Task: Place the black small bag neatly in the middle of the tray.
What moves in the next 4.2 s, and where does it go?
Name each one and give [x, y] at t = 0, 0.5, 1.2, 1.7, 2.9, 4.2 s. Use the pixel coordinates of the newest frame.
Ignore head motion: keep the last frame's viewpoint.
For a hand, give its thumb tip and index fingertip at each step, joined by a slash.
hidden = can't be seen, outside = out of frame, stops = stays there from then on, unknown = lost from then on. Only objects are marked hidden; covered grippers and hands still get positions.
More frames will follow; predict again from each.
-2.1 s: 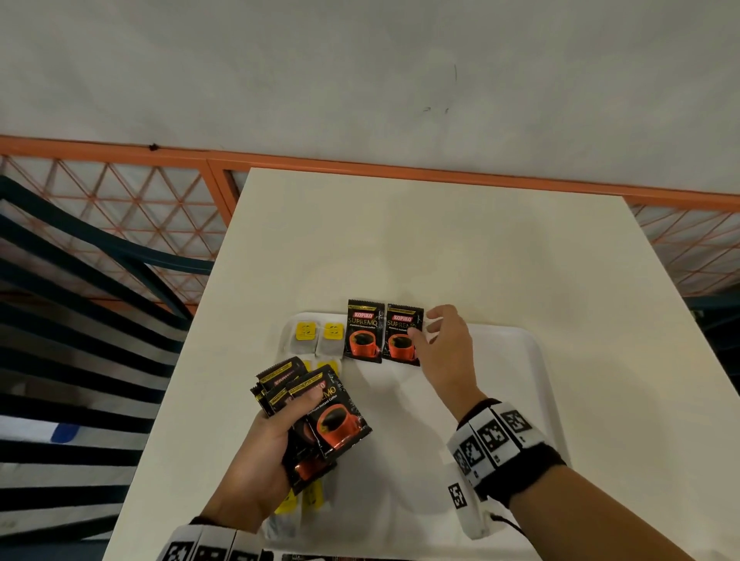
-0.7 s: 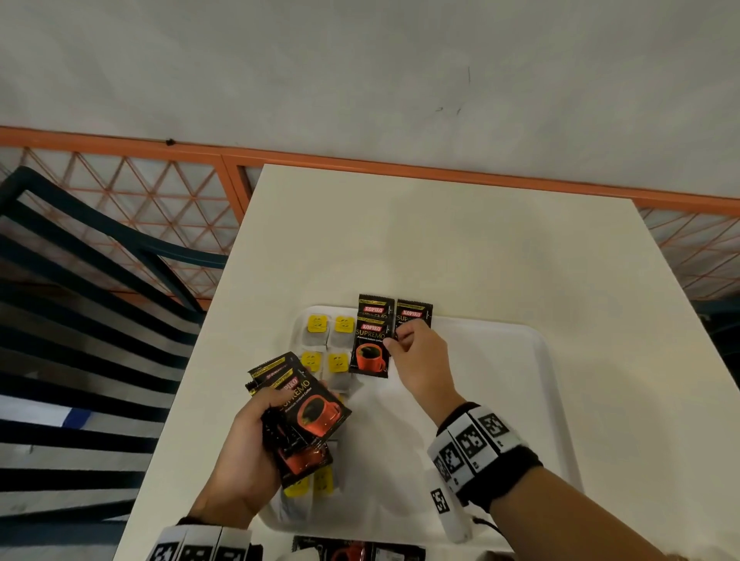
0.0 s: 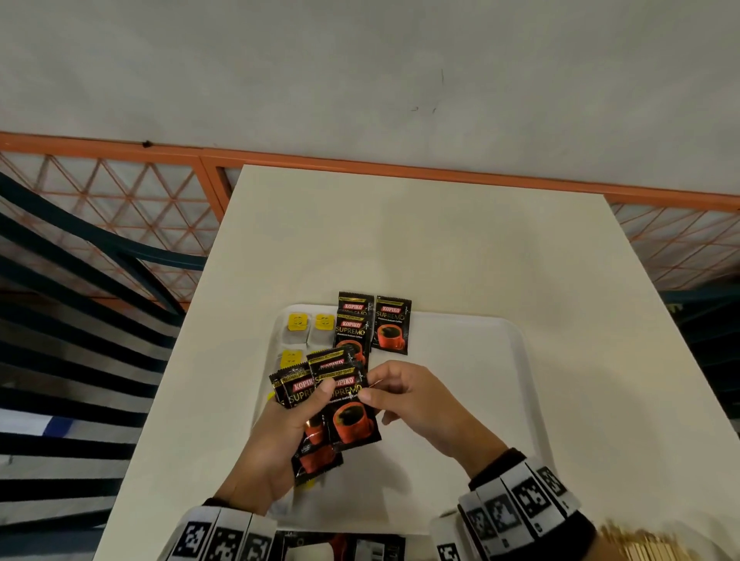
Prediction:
black coffee sachet: [349, 411] [383, 359] [390, 334] stops
black coffee sachet: hidden [312, 383] [330, 384] [353, 368] [350, 357] [350, 357]
black coffee sachet: hidden hidden hidden [277, 408] [394, 376] [389, 358]
black coffee sachet: hidden hidden hidden hidden [314, 410] [349, 392]
black coffee sachet: hidden hidden hidden hidden [313, 465] [281, 440]
bunch of black coffee sachets: [312, 411] [287, 414] [300, 415] [275, 427] [309, 428] hidden
left hand: [334, 382]/[338, 368] [299, 373]/[310, 370] [319, 383]/[324, 375] [285, 395]/[298, 393] [322, 403]/[333, 405] [282, 410]/[292, 380]
right hand: [359, 389]/[360, 385] [395, 351]/[402, 349] [376, 350]/[373, 352] [366, 375]/[371, 369] [409, 369]/[407, 365] [364, 396]/[366, 388]

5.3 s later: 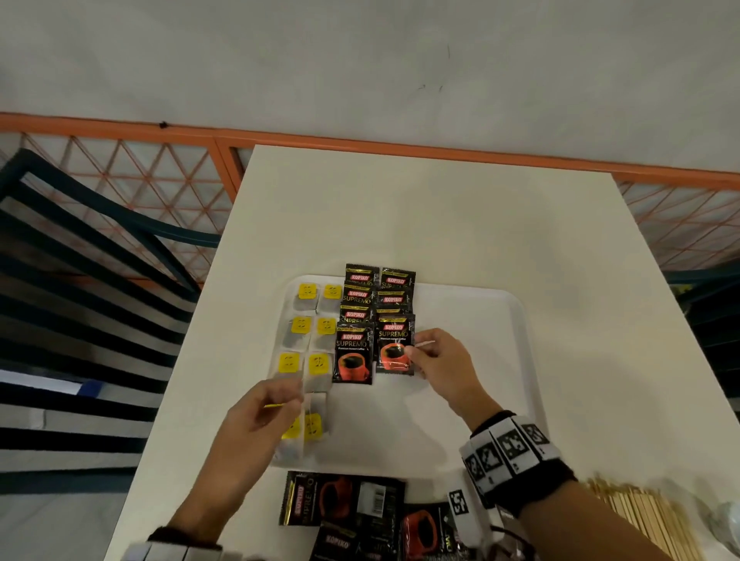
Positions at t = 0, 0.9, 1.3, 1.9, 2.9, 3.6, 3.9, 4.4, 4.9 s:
black coffee sachet: hidden hidden hidden hidden hidden hidden [368, 528] [336, 464] [398, 385]
pile of black coffee sachets: [364, 517] [369, 553] [371, 551] outside [381, 545] [332, 475] [314, 469] [284, 440] [258, 448]
left hand: [297, 404]/[305, 392] outside outside outside/[315, 490] outside/[411, 519] [350, 474]/[365, 429] [342, 470]/[349, 416] [307, 441]/[303, 381] [262, 424]/[271, 395]
right hand: [406, 347]/[412, 341] outside outside/[411, 553] outside/[358, 523] [379, 520]/[373, 466] [363, 474]/[396, 442] [373, 453]/[397, 460] [349, 453]/[343, 436] [418, 377]/[412, 380]

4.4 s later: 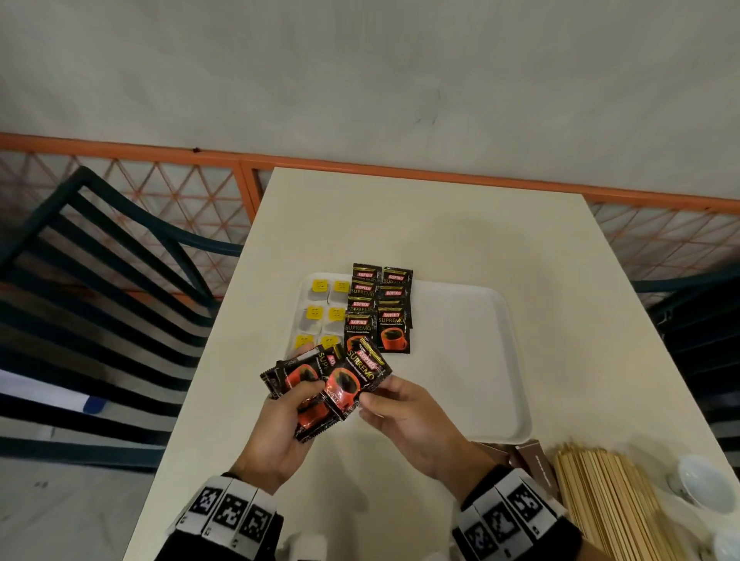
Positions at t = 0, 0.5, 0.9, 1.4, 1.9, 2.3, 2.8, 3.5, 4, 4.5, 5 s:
black coffee sachet: [355, 376] [399, 345] [393, 334] [392, 332] [386, 318] stops
black coffee sachet: hidden [304, 374] [307, 375] [329, 363] [353, 374] [333, 376] [324, 365] [353, 347] [354, 333] stops
black coffee sachet: hidden hidden hidden hidden [309, 362] [295, 371] [285, 367] [281, 361] [313, 356] [336, 361] [374, 365]
pile of black coffee sachets: [306, 387] [285, 395] [288, 398] [305, 387] [309, 395] [303, 396] [293, 392] [284, 388] [312, 390] [317, 385] [324, 402]
left hand: [327, 384]/[323, 342] [289, 376]/[296, 352] [291, 383]/[301, 370] [315, 372]/[319, 345] [320, 372]/[336, 357] [325, 388]/[328, 356] [316, 378]/[316, 347] [295, 377]/[301, 358] [322, 373]/[329, 357] [333, 361]/[346, 351] [337, 388]/[346, 369]
right hand: [359, 398]/[354, 385] [416, 352]/[411, 353] [409, 332]/[406, 335] [398, 327]/[402, 340] [364, 376]/[363, 368] [348, 380]/[352, 365] [338, 371]/[335, 368] [370, 347]/[382, 339] [335, 358]/[339, 348] [349, 394]/[346, 387] [384, 369]/[388, 361]

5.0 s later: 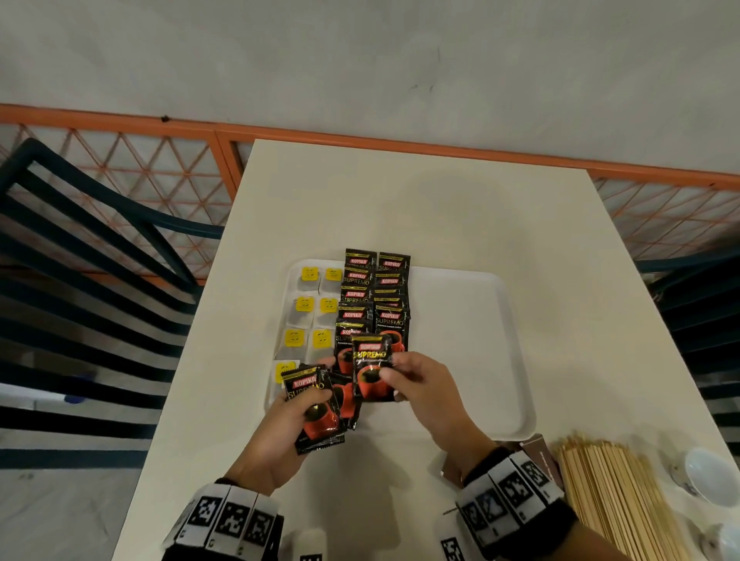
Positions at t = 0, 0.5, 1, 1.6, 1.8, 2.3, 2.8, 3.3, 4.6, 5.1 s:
black coffee sachet: [372, 368] [387, 350] [388, 343] [388, 343] [388, 343] [388, 343] [388, 343] [388, 343] [388, 343] hidden
black coffee sachet: hidden [341, 395] [344, 395] [344, 378] [342, 380] [360, 370] [360, 370] [360, 370] [360, 370] hidden
black coffee sachet: [311, 399] [307, 400] [306, 394] [277, 403] [287, 406] [340, 405] [399, 373] [391, 372] stops
black coffee sachet: hidden hidden hidden hidden hidden [328, 437] [357, 392] [323, 373] [356, 396] [360, 395]
pile of black coffee sachets: [318, 407] [314, 408] [309, 405] [279, 414] [287, 416] hidden hidden hidden hidden hidden
left hand: [332, 392]/[341, 369] [327, 392]/[331, 361] [326, 382]/[332, 364] [287, 391]/[292, 372] [299, 394]/[299, 378] [347, 376]/[354, 370] [357, 384]/[354, 367] [328, 380]/[323, 360] [355, 398]/[342, 388] [399, 444]/[404, 431]
right hand: [383, 369]/[387, 360] [402, 348]/[410, 344] [360, 383]/[357, 379] [364, 387]/[373, 379] [360, 387]/[372, 383] [363, 405]/[362, 397] [414, 382]/[415, 381] [406, 379]/[410, 378] [457, 392]/[460, 397] [544, 453]/[545, 454]

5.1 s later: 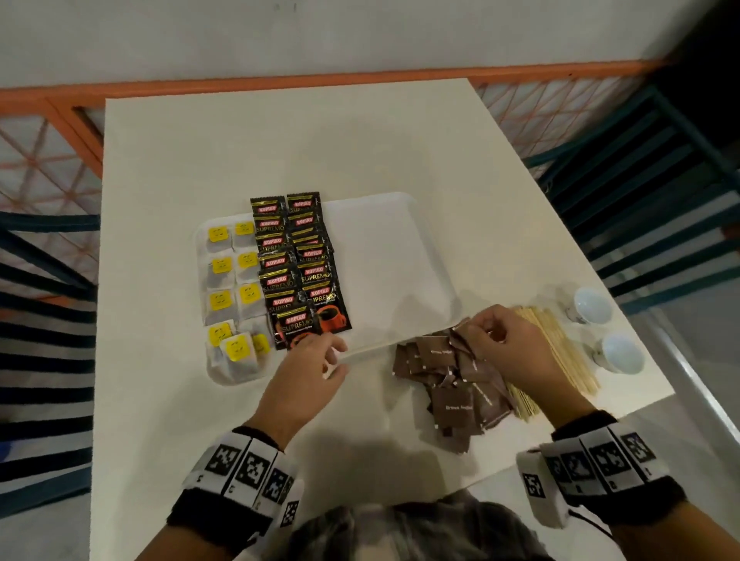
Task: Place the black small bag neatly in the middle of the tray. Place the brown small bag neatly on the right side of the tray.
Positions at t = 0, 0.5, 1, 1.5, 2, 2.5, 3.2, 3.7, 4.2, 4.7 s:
black coffee sachet: [297, 326] [321, 343] stops
bunch of brown sugar packets: [451, 384] [459, 381] [461, 371] [483, 360] [365, 338] [389, 365] [358, 417] [372, 399] [370, 394] [345, 411]
left hand: [347, 360]/[349, 348] [421, 388]/[446, 343] [421, 369]/[420, 347] [376, 352]/[390, 324] [318, 297]/[380, 303] [404, 345]/[390, 324] [382, 410]/[352, 361] [386, 373]/[382, 355] [388, 371]/[383, 343] [352, 389]/[345, 360]
right hand: [468, 325]/[469, 326] [451, 470]/[459, 403] [466, 428]/[456, 389] [475, 330]/[473, 317] [375, 352]/[357, 314] [427, 341]/[402, 336] [437, 417]/[416, 370] [415, 365]/[403, 354] [392, 407]/[365, 378] [406, 425]/[376, 387]

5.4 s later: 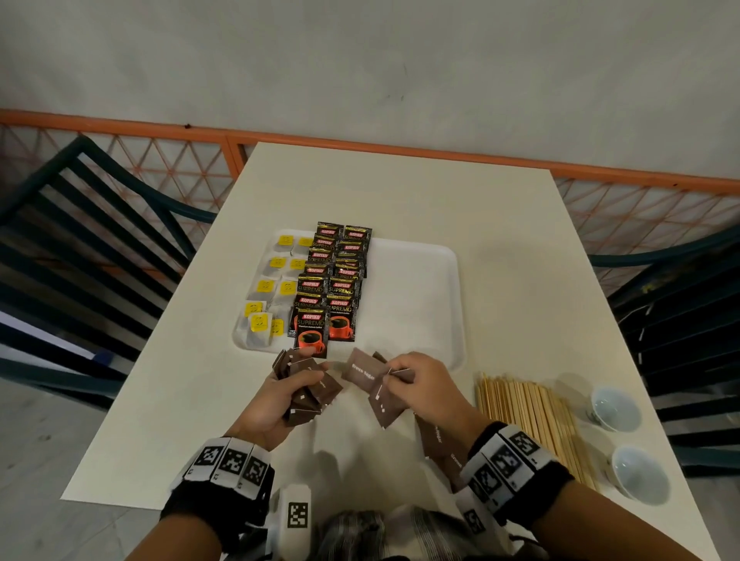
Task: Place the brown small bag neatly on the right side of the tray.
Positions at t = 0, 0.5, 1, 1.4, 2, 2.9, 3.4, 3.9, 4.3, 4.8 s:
bunch of brown sugar packets: [304, 385] [327, 356] [324, 343] [287, 314] [291, 313] [300, 294] [267, 315] [281, 284] [292, 287] [303, 270]
brown sugar packet: hidden hidden hidden [340, 278] [312, 288] [365, 220] [385, 232] stops
left hand: [322, 371]/[322, 347] [329, 346]/[346, 321] [317, 325]/[336, 319] [291, 303]/[311, 291] [294, 310]/[319, 302] [312, 286]/[321, 276] [242, 312]/[257, 309] [279, 285]/[296, 269] [293, 287]/[305, 271] [312, 253]/[319, 259]
right hand: [385, 374]/[380, 373] [352, 340]/[347, 341] [351, 325]/[358, 297] [346, 275]/[351, 255] [337, 263]/[320, 282] [381, 243]/[382, 235] [395, 238]/[401, 236] [393, 240]/[399, 236] [396, 231]/[406, 225] [332, 253]/[330, 252]

